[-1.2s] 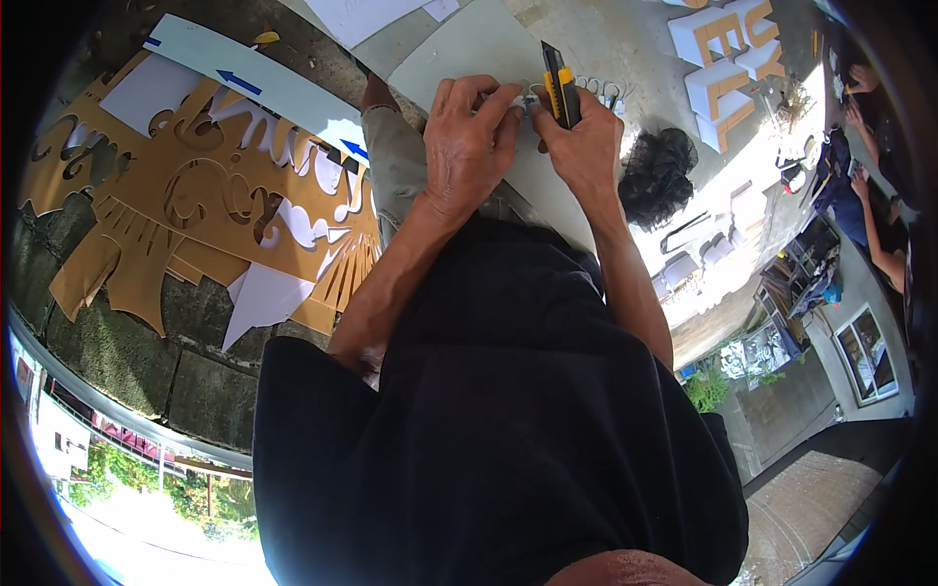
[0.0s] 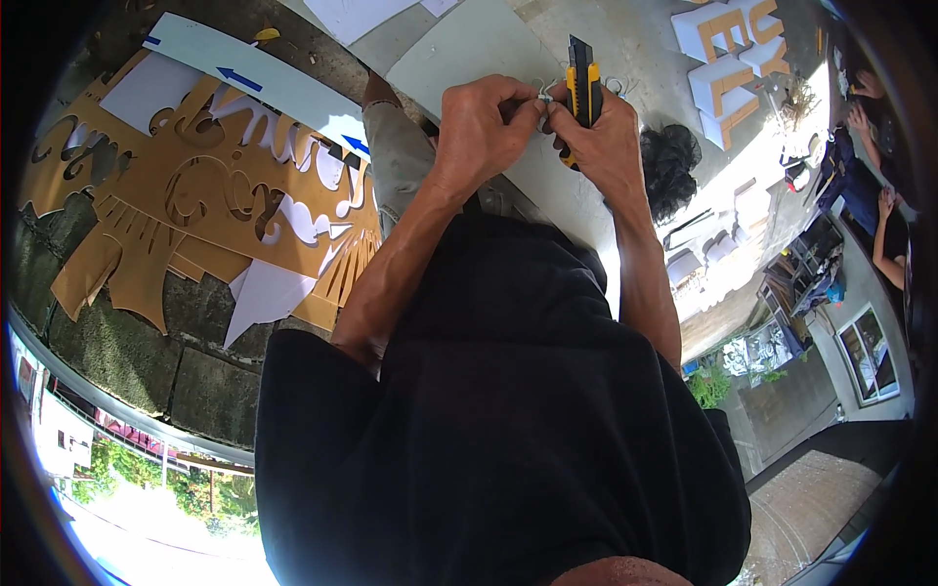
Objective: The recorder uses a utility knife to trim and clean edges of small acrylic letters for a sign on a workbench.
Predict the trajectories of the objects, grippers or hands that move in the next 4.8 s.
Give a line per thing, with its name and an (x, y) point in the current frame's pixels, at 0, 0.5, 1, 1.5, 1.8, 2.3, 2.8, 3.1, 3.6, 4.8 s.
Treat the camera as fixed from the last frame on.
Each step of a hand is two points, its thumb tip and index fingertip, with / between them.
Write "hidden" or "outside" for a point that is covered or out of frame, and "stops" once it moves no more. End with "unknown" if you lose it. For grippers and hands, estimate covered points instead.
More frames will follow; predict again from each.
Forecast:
yellow and black utility knife: (582, 91) (593, 99) (634, 82) (603, 115) (573, 132) (567, 129) (566, 127) (565, 125) (565, 141) (562, 126)
left hand: (536, 104)/(530, 96) (532, 105)/(532, 103) (549, 104)/(544, 84) (524, 125)/(529, 93) stops
right hand: (551, 107)/(554, 102) (555, 104)/(550, 102) (599, 85)/(599, 84) (591, 126)/(597, 127) (566, 156)/(578, 149) (561, 153)/(574, 149) (560, 151)/(574, 146) (559, 150)/(575, 150) (560, 165)/(577, 167) (558, 150)/(571, 147)

